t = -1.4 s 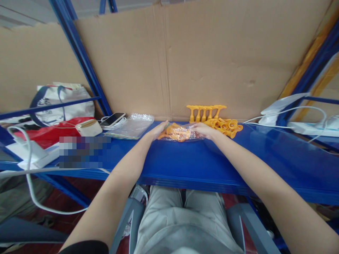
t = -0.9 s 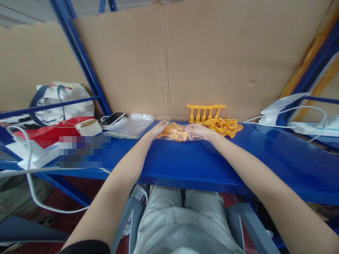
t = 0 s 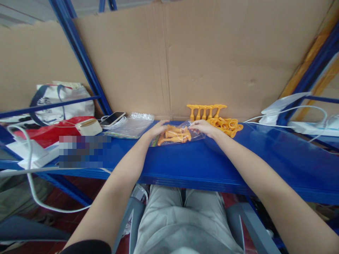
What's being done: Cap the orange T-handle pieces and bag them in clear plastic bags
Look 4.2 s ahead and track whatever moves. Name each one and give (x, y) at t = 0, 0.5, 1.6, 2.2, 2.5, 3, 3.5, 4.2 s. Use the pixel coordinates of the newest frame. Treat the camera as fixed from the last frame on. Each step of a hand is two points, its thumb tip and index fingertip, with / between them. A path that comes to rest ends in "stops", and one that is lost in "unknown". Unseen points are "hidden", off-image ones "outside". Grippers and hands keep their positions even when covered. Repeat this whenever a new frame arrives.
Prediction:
clear plastic bag of orange T-handles: (176, 134) (180, 140) (178, 141) (179, 142) (179, 142) (177, 142) (177, 141) (180, 145)
left hand: (168, 128)/(171, 121) (170, 123)/(170, 129) (170, 127)/(168, 124) (170, 129)/(168, 127) (168, 131)/(168, 127) (163, 129)/(167, 131) (164, 127)/(167, 130) (170, 124)/(174, 128)
right hand: (189, 128)/(191, 129) (194, 123)/(194, 123) (190, 127)/(192, 126) (192, 129)/(192, 127) (192, 130)/(192, 128) (195, 130)/(193, 131) (192, 127)/(193, 133) (184, 130)/(187, 131)

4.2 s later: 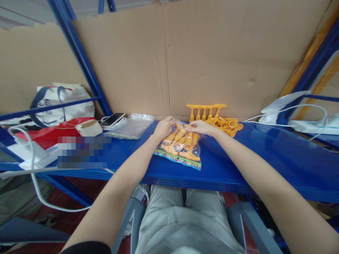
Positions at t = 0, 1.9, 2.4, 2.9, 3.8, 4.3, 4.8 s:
clear plastic bag of orange T-handles: (180, 145) hidden hidden (293, 135) (286, 134) stops
left hand: (170, 124)/(174, 129) (162, 118)/(166, 117) (163, 120)/(167, 117) (160, 128)/(157, 124) (154, 128)/(148, 127) (153, 127)/(148, 127) (157, 126)/(151, 127)

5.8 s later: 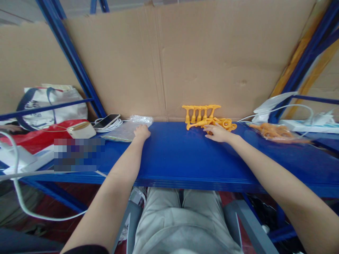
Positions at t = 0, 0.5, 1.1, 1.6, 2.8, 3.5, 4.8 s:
clear plastic bag with colorful header: (128, 128) (127, 128) (139, 128) (133, 127) (170, 129) stops
orange T-handle piece: (197, 125) (197, 125) (197, 125) (197, 125) (197, 125) (197, 125) (199, 118)
left hand: (147, 131)/(146, 128) (145, 130)/(141, 127) (149, 128)/(150, 129) (144, 129)/(143, 127) (167, 135)/(172, 138) (162, 133)/(166, 133) (182, 137)/(185, 135)
right hand: (205, 135)/(201, 131) (205, 135)/(202, 131) (205, 135)/(201, 131) (206, 135)/(201, 132) (207, 126)/(204, 120) (203, 129)/(201, 121) (206, 121)/(203, 116)

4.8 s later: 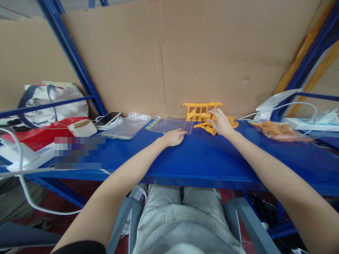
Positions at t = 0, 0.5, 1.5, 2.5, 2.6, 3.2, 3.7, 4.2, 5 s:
clear plastic bag with colorful header: (169, 126) (167, 125) (176, 128) (176, 127) (176, 127) (176, 129) (177, 127) (170, 127) (168, 127)
orange T-handle piece: (200, 116) (195, 124) (193, 128) (177, 129) (175, 129) (171, 130) (170, 131) (163, 130) (165, 130)
orange T-handle piece: (204, 127) (204, 127) hidden hidden hidden hidden hidden (201, 126) (195, 125)
left hand: (182, 135)/(186, 133) (181, 132)/(182, 130) (183, 128)/(186, 123) (157, 128)/(160, 125) (157, 128)/(160, 125) (164, 128)/(166, 126) (164, 126)/(163, 121) (155, 126)/(152, 121) (162, 125)/(162, 125)
right hand: (207, 119)/(204, 113) (202, 125)/(200, 121) (197, 129)/(195, 125) (184, 133)/(184, 131) (183, 132)/(183, 131) (180, 134)/(179, 131) (185, 131)/(181, 129) (206, 132)/(208, 131) (199, 127)/(200, 124)

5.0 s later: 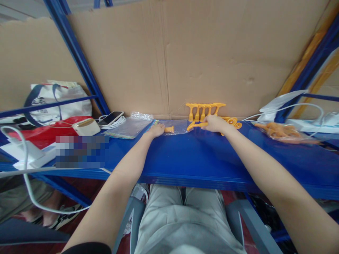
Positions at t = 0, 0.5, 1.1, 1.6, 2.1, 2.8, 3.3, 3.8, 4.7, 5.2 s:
clear plastic bag with colorful header: (171, 127) (183, 133) (181, 132) (181, 131) (181, 132) (180, 131) (178, 129) (177, 129) (175, 130) (175, 131)
orange T-handle piece: (167, 130) (177, 134) (176, 135) (177, 134) (176, 134) (172, 135) (169, 133) stops
orange T-handle piece: (198, 126) (187, 128) (181, 127) (180, 127) (180, 126) (177, 127) (172, 125) stops
orange T-handle piece: hidden hidden hidden hidden hidden hidden (209, 124) (205, 134) (200, 132) (196, 127)
left hand: (164, 126)/(164, 125) (176, 131)/(176, 126) (174, 123)/(178, 126) (171, 130)/(175, 129) (169, 129)/(171, 128) (166, 129)/(167, 129) (161, 128)/(162, 127) (162, 128)/(161, 127) (167, 124)/(168, 127) (167, 125)/(170, 127)
right hand: (202, 128)/(203, 125) (191, 130)/(192, 131) (188, 132)/(187, 125) (193, 118)/(188, 124) (190, 130)/(185, 129) (187, 135)/(181, 134) (211, 126)/(212, 125) (207, 131)/(198, 127) (208, 129)/(205, 130) (206, 126)/(204, 126)

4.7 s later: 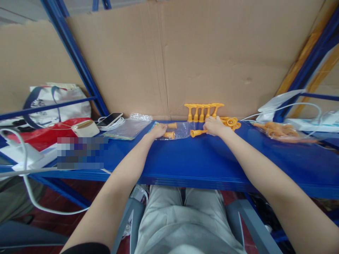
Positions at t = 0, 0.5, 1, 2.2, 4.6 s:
orange T-handle piece: (169, 126) (171, 126) (173, 130) (175, 130) hidden
orange T-handle piece: (199, 133) (195, 128) (190, 128) (181, 127) (178, 128)
right hand: (207, 129)/(204, 130) (205, 126)/(203, 126) (198, 130)/(197, 127) (190, 132)/(189, 129) (186, 132)/(185, 129)

